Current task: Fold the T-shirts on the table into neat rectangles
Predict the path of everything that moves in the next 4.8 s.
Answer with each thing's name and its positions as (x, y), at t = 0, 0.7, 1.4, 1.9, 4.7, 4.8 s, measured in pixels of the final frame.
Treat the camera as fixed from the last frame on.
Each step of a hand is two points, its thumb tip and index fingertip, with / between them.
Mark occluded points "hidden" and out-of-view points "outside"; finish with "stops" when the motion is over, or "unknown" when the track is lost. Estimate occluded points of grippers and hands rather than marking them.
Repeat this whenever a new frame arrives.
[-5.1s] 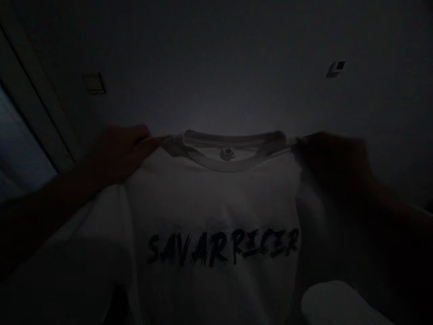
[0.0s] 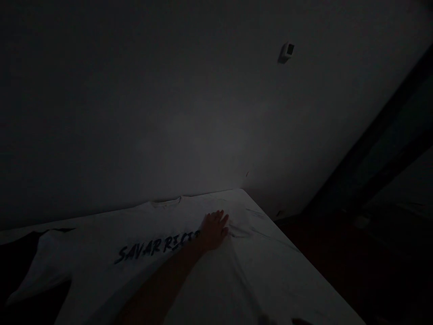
white T-shirt with black lettering: (166, 275) (168, 261) (164, 276) outside (154, 262) (152, 256)
left hand: (225, 228)/(228, 215) (142, 225)/(146, 215) (128, 226)/(128, 216) (119, 296)/(125, 270) (50, 243)/(46, 248) unknown
right hand: (272, 296)/(266, 284) (198, 211)/(201, 201) (193, 211)/(196, 200) (193, 252)/(196, 232) (76, 249)/(81, 234) (72, 255)/(82, 237)

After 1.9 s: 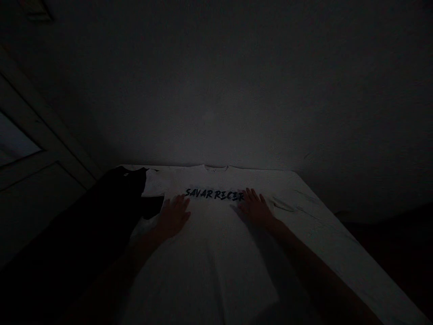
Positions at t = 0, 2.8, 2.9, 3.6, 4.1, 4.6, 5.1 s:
white T-shirt with black lettering: (211, 239) (207, 202) (206, 198) (204, 209) (205, 212) (208, 212) (210, 208)
left hand: (188, 211)/(190, 200) (150, 173)/(148, 176) unknown
right hand: (237, 204)/(240, 192) (163, 180)/(164, 173) (161, 183)/(164, 175) (160, 184)/(164, 176) (159, 183)/(163, 175) (160, 182)/(163, 174) (181, 174)/(181, 169)

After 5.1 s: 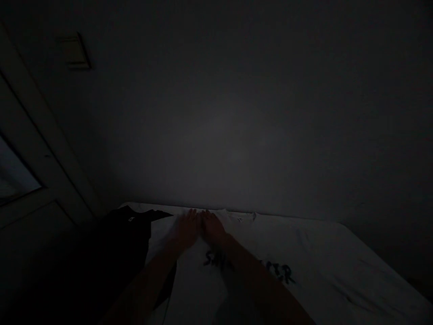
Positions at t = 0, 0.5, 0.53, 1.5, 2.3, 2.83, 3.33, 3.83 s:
white T-shirt with black lettering: (240, 284) (239, 280) (240, 280) (246, 284) (254, 287) (261, 291) (268, 303) (246, 296)
left hand: (193, 226)/(196, 216) (198, 229)/(199, 219) (198, 229)/(199, 219) (233, 227)/(235, 218) (292, 233)/(289, 223) (305, 239)/(303, 228) (318, 250)/(312, 235) (323, 252)/(315, 235)
right hand: (198, 223)/(197, 214) (204, 223)/(207, 211) (204, 224)/(208, 212) (250, 235)/(249, 221) (345, 246)/(345, 248) (352, 245)/(354, 241) (371, 288)/(382, 306) (381, 300)/(381, 300)

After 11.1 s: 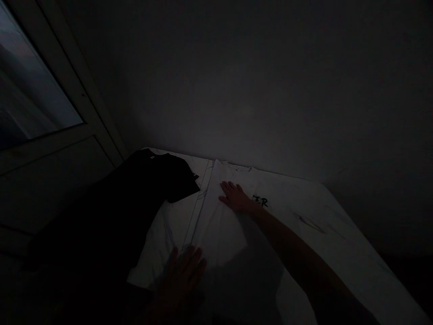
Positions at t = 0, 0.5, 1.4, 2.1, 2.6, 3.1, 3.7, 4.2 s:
white T-shirt with black lettering: (240, 239) (246, 237) (251, 249) (251, 249) (247, 233) (248, 211) (246, 206) (246, 204)
left hand: (200, 287)/(207, 262) (213, 207)/(219, 199) (201, 236)/(208, 224) unknown
right hand: (220, 195)/(220, 183) (213, 251)/(207, 234) (210, 312)/(195, 289) outside/(194, 303) (214, 206)/(215, 193) (219, 174)/(218, 170) (213, 163)/(215, 164) (211, 162)/(215, 163)

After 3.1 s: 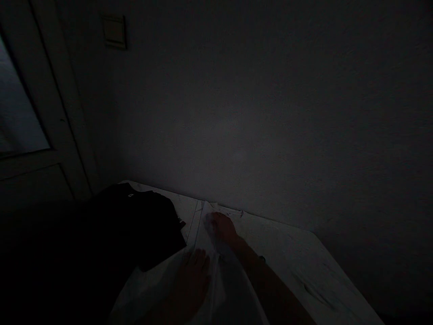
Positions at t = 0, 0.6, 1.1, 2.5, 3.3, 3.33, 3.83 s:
white T-shirt with black lettering: (247, 280) (244, 270) (243, 266) (233, 278) (227, 280) (228, 280) (237, 286)
left hand: (206, 274)/(212, 258) (209, 273)/(214, 257) (209, 274)/(213, 257) (204, 257)/(209, 243) (216, 215)/(214, 208) (216, 215)/(214, 208) (222, 221)/(212, 205)
right hand: (211, 220)/(209, 215) (204, 204)/(206, 205) (202, 203)/(205, 203) (218, 213)/(219, 203) unknown

